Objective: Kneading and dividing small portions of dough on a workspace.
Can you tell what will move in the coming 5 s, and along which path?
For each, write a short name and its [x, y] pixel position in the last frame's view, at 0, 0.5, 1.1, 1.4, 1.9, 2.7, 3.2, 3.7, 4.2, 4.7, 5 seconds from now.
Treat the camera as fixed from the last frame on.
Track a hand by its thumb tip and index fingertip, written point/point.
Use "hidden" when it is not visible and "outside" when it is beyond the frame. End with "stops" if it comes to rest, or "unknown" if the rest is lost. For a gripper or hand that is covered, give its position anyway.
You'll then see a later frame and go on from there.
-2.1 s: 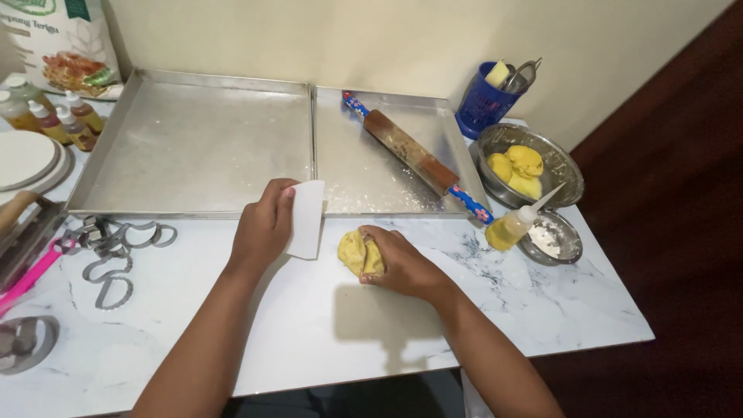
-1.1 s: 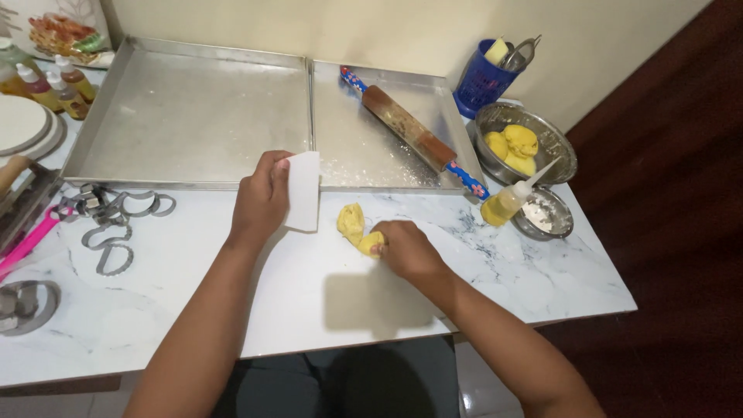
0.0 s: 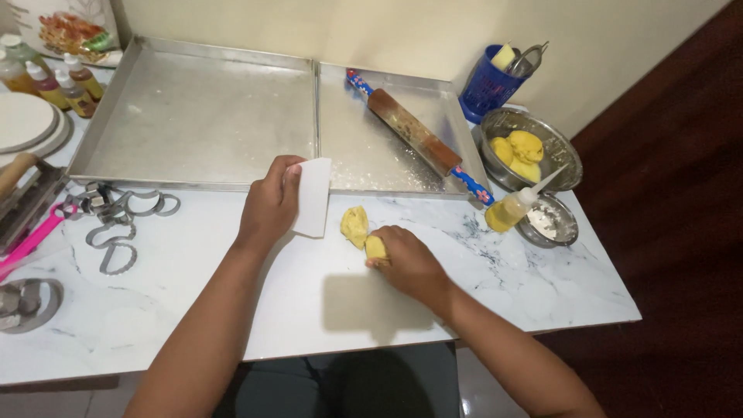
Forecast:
white plastic dough scraper: [311, 197] [311, 198] [309, 195] [306, 194] [307, 194] [294, 186] [291, 186] [293, 189] [295, 180] [288, 172] [284, 182]
yellow dough piece: [376, 248] [383, 245] [366, 261] [382, 254] [381, 263] [394, 238] [402, 222] stops
yellow dough piece: [354, 225] [354, 225] [354, 225] [354, 225] [354, 225] [354, 225] [352, 233] [366, 251] [350, 251] [360, 257] [356, 267]
left hand: [296, 167]/[301, 165] [296, 167]/[301, 166] [294, 164]/[299, 163] [290, 163]/[296, 162] [291, 163]/[296, 161] [274, 157]/[281, 156] [271, 156]/[277, 154] [274, 158]/[281, 157] [276, 150]/[282, 149] [271, 142]/[275, 140] [265, 151]/[271, 150]
right hand: [366, 263]/[373, 240] [379, 256]/[381, 236] [375, 267]/[362, 246] [378, 259]/[388, 245] [376, 277]/[374, 253] [366, 228]/[359, 204] [347, 252]/[340, 222] [373, 261]/[352, 236] [370, 257]/[354, 245] [379, 267]/[346, 236] [370, 293]/[332, 261]

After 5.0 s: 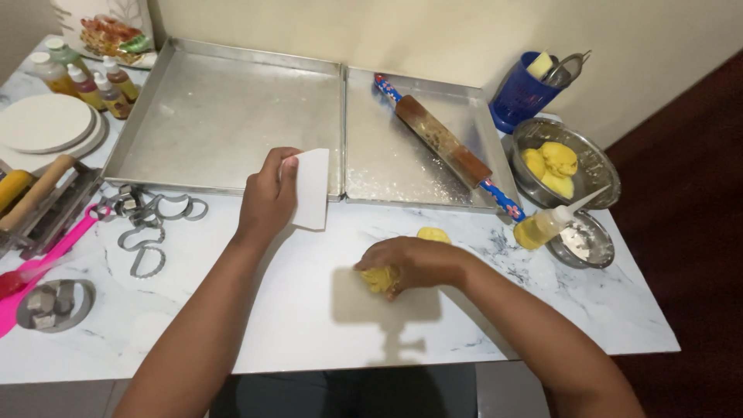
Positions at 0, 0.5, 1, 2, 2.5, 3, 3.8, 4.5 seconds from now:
white plastic dough scraper: [310, 189] [313, 192] [311, 193] [311, 193] [308, 191] [305, 190] [334, 194] [372, 203]
yellow dough piece: [378, 278] [383, 249] [380, 286] [355, 286] [388, 222] [368, 219] [426, 192] [434, 186]
left hand: [293, 158]/[299, 156] [297, 161]/[302, 161] [296, 161]/[301, 160] [295, 162]/[300, 161] [292, 161]/[296, 159] [289, 160]/[293, 157] [320, 204]/[320, 160] [362, 205]/[359, 202]
right hand: [392, 304]/[354, 269] [372, 268]/[375, 227] [384, 304]/[363, 270] [352, 302]/[351, 272] [389, 234]/[397, 212] [369, 231]/[368, 219] [419, 207]/[437, 198] [429, 201]/[451, 194]

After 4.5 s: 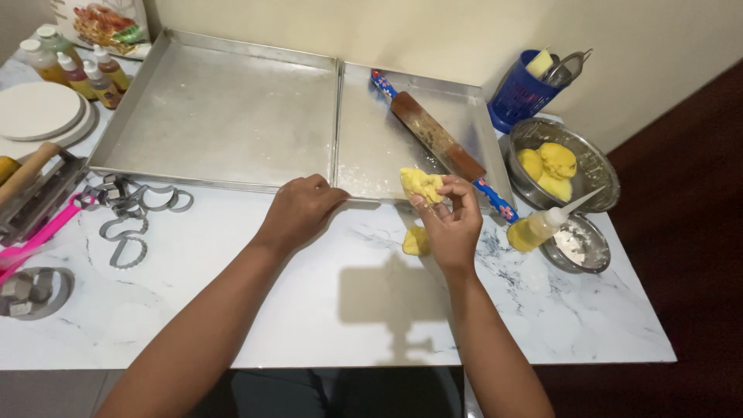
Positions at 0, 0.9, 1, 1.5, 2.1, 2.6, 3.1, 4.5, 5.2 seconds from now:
white plastic dough scraper: [358, 201] [373, 204] [376, 207] [375, 221] [302, 200] [262, 218] [301, 221] [353, 209] [362, 216]
left hand: [347, 202]/[344, 199] [359, 205]/[365, 200] [362, 205]/[367, 201] [360, 215]/[366, 212] [289, 198]/[286, 183] [253, 218]/[251, 187] [295, 220]/[289, 187] [343, 207]/[344, 187] [350, 210]/[354, 201]

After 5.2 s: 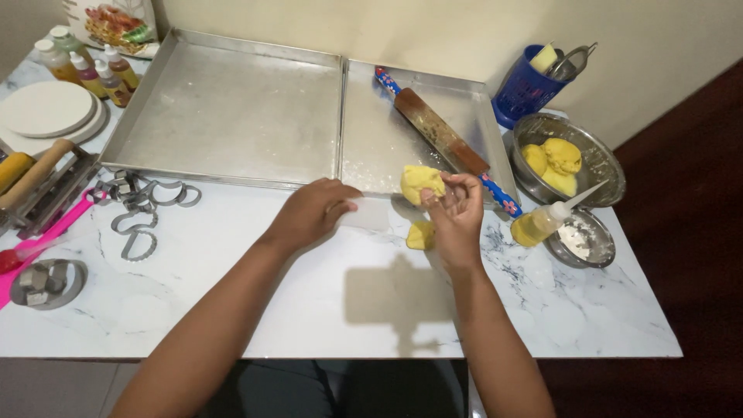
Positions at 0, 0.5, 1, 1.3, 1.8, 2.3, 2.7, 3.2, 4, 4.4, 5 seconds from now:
white plastic dough scraper: [365, 212] [339, 200] [340, 200] [340, 196] [342, 195] [341, 194] [342, 192] [316, 171] [290, 158] [288, 159] [276, 152]
yellow dough piece: [421, 185] [403, 194] [381, 209] [370, 226] [369, 219] [396, 200] [388, 207] [374, 219] [342, 242] [342, 253] [336, 243]
left hand: [353, 207]/[357, 197] [328, 192]/[322, 181] [331, 190]/[325, 179] [330, 186]/[324, 176] [330, 185]/[326, 177] [326, 180]/[329, 176] [327, 177]/[329, 174] [298, 161]/[297, 155] [268, 149]/[266, 142] [266, 149]/[264, 142] [255, 143]/[249, 134]
right hand: [426, 195]/[449, 180] [399, 207]/[412, 175] [383, 223]/[382, 200] [372, 239]/[369, 215] [371, 233]/[368, 214] [403, 202]/[402, 190] [393, 209]/[392, 195] [378, 228]/[374, 207] [358, 249]/[351, 214] [360, 270]/[321, 236] [346, 246]/[334, 232]

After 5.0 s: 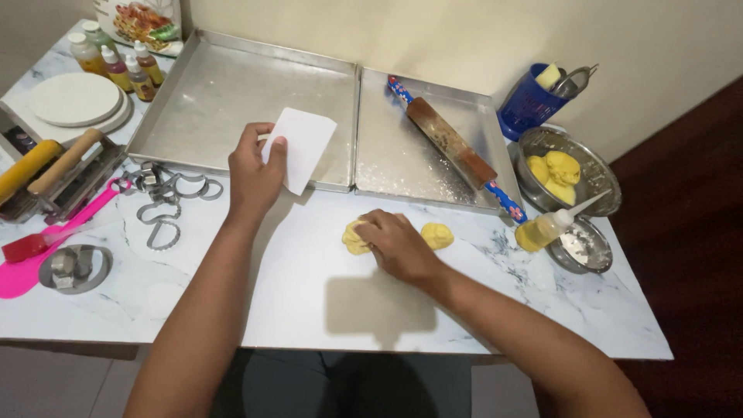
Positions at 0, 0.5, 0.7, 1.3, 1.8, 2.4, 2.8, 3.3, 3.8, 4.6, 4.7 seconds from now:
white plastic dough scraper: [301, 147] [301, 150] [301, 150] [304, 151] [304, 152] [305, 152] [305, 150] [325, 165] [373, 215] [371, 223] [371, 223]
yellow dough piece: [356, 237] [374, 247] [369, 242] [351, 230] [351, 223] [347, 236] [347, 231] [362, 225] [368, 228] stops
left hand: [282, 137]/[276, 129] [284, 140]/[279, 132] [282, 140]/[277, 132] [286, 143]/[281, 133] [287, 142]/[281, 133] [288, 143]/[282, 133] [289, 142]/[282, 131] [307, 154]/[303, 144] [358, 195]/[368, 193] [365, 201]/[372, 199] [365, 201]/[372, 199]
right hand: [365, 241]/[354, 227] [375, 264]/[372, 231] [373, 248]/[365, 233] [348, 251]/[344, 224] [354, 235]/[345, 211] [358, 252]/[340, 218] [354, 235]/[338, 223] [360, 241]/[353, 192] [376, 268]/[440, 174] [375, 280]/[430, 194] [375, 280]/[428, 194]

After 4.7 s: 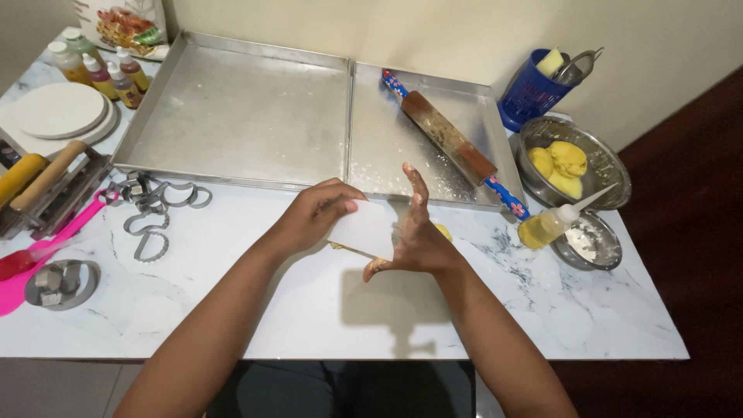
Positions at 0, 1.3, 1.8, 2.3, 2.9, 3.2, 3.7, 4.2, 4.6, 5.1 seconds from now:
white plastic dough scraper: [363, 229] [364, 235] [365, 233] [354, 201] [350, 196] [336, 187] [322, 179] [328, 183] [357, 201] [353, 200]
left hand: [356, 206]/[364, 204] [360, 212]/[368, 210] [359, 211]/[366, 209] [339, 186]/[343, 180] [335, 181]/[337, 174] [317, 170]/[319, 165] [299, 159]/[303, 156] [306, 162]/[307, 161] [342, 181]/[349, 173] [350, 199]/[344, 186]
right hand: [370, 287]/[418, 198] [373, 289]/[402, 184] [370, 266]/[392, 178] [390, 229]/[414, 167] [381, 211]/[402, 171] [368, 227]/[375, 191] [352, 243]/[374, 178] [407, 214]/[409, 165] [442, 214]/[412, 163] [436, 217]/[410, 166]

